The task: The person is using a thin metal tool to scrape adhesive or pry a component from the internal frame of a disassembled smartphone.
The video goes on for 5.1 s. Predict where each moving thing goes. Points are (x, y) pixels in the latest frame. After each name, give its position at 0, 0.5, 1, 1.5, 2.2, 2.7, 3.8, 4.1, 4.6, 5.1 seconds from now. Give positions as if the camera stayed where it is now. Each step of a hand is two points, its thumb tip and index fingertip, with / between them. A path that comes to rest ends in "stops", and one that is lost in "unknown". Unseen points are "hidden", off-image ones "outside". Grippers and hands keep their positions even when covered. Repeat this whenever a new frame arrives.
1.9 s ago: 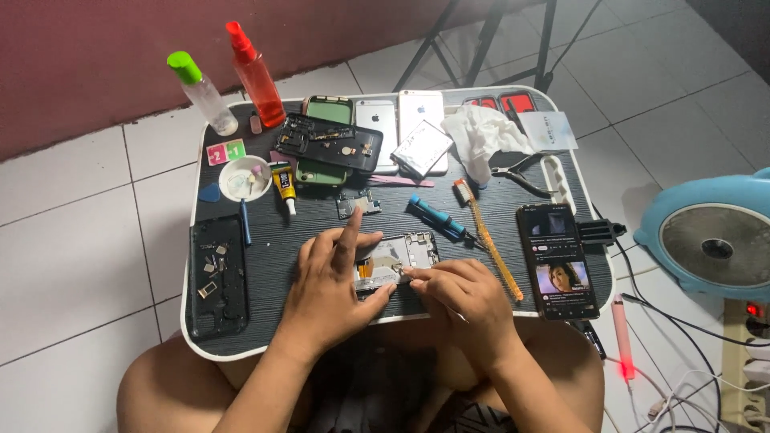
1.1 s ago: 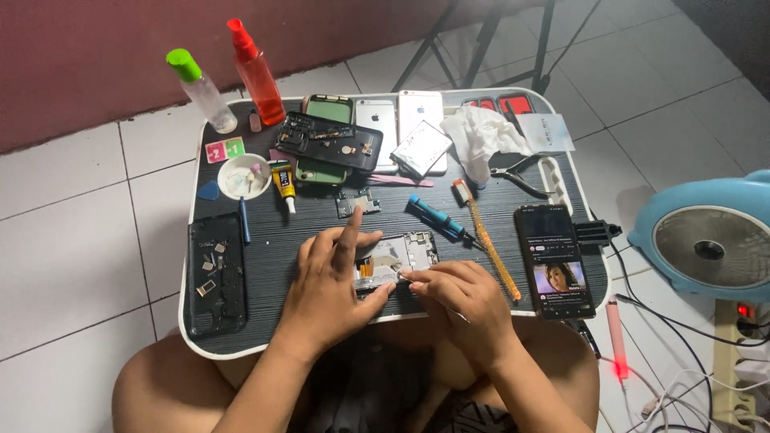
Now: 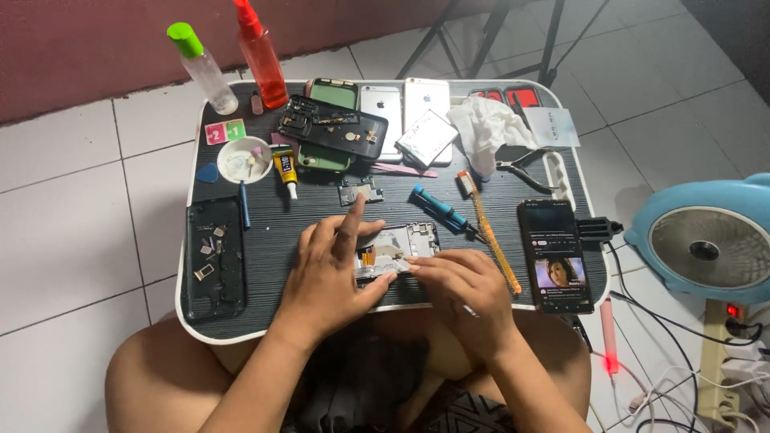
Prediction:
thin metal pry tool: (410, 266) (412, 271) (450, 265) (436, 292) (422, 267) (410, 266) (409, 259) stops
right hand: (428, 278)/(412, 272) (412, 283)/(416, 282) (467, 292)/(453, 268) (460, 312)/(447, 289) (424, 261)/(445, 293) (417, 261)/(433, 299) (414, 255)/(437, 292) (415, 252)/(433, 291) (414, 254)/(437, 291) (412, 256)/(426, 294)

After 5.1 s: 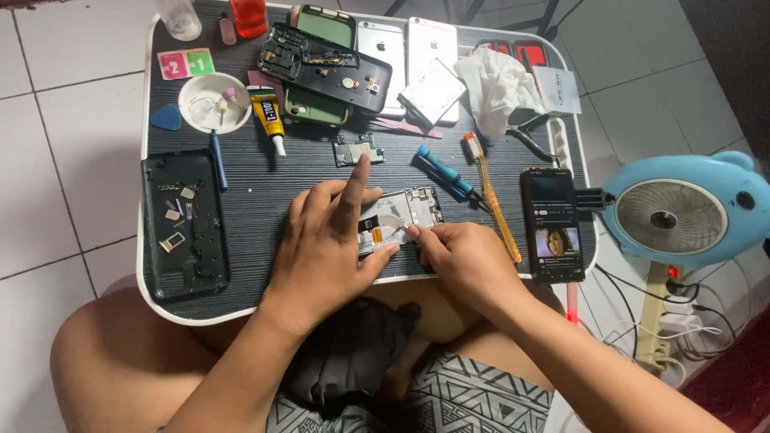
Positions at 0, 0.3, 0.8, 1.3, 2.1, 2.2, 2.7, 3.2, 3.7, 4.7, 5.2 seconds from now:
right hand: (412, 226)/(426, 267) (420, 230)/(431, 267) (412, 224)/(422, 264) (416, 228)/(424, 269) (411, 232)/(420, 271) (412, 230)/(420, 269) (413, 229)/(421, 268) (424, 229)/(428, 232) (422, 213)/(436, 225) (419, 201)/(435, 208) (420, 202)/(436, 207)

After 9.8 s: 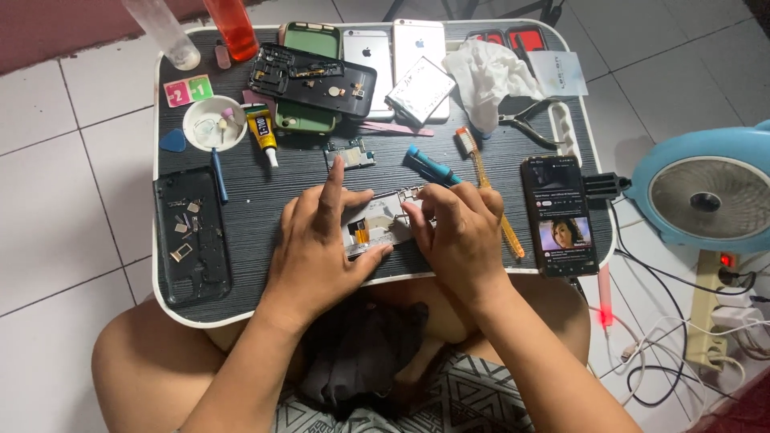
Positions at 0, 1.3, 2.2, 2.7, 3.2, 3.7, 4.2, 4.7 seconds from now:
thin metal pry tool: (401, 216) (414, 237) (395, 239) (398, 242) (395, 236) (396, 236) (396, 234) (416, 230)
left hand: (385, 251)/(333, 161) (383, 252)/(325, 163) (385, 253)/(328, 165) (385, 257)/(332, 170) (385, 258)/(334, 170) (386, 259)/(337, 169) (385, 258)/(334, 169) (395, 260)/(361, 183)
right hand: (406, 203)/(427, 198) (430, 244)/(428, 238) (420, 254)/(404, 236) (422, 250)/(405, 242) (416, 245)/(403, 234) (415, 241)/(403, 236) (418, 235)/(405, 232) (433, 228)/(424, 228)

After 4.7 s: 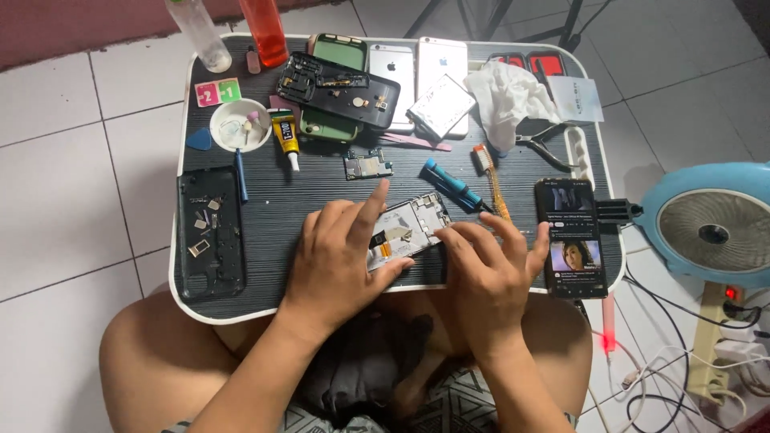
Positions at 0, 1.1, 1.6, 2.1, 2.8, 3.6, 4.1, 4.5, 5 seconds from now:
left hand: (408, 264)/(383, 186) (394, 269)/(378, 244) (393, 269)/(376, 242) (391, 271)/(374, 245) stops
right hand: (449, 236)/(439, 235) (436, 243)/(427, 232) (434, 245)/(428, 232) (436, 240)/(426, 229) (424, 251)/(421, 234) (436, 246)/(428, 236) (438, 250)/(427, 237) (440, 248)/(434, 238) (436, 255)/(430, 243)

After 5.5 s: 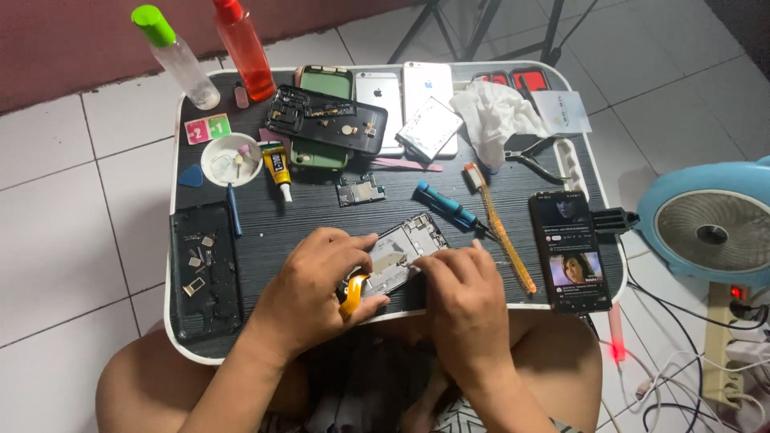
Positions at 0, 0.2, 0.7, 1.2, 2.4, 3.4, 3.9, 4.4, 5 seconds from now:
disassembled smartphone frame with orange flex cable: (390, 260) (389, 257) (391, 259) (392, 257) (390, 253) (394, 254) (400, 263) (413, 270) (413, 270)
left hand: (382, 302)/(365, 272) (383, 300)/(364, 273) (383, 303)/(365, 273) (385, 297)/(372, 271) (386, 292)/(371, 267) (390, 293)/(373, 266) (390, 299)/(378, 252) (399, 370)/(361, 300) (435, 381)/(400, 321)
right hand: (432, 272)/(419, 263) (428, 272)/(419, 262) (428, 271)/(421, 264) (431, 268)/(420, 259) (422, 255)/(413, 251) (430, 260)/(422, 257) (543, 302)/(583, 273) (586, 324)/(617, 290) (594, 333)/(614, 304)

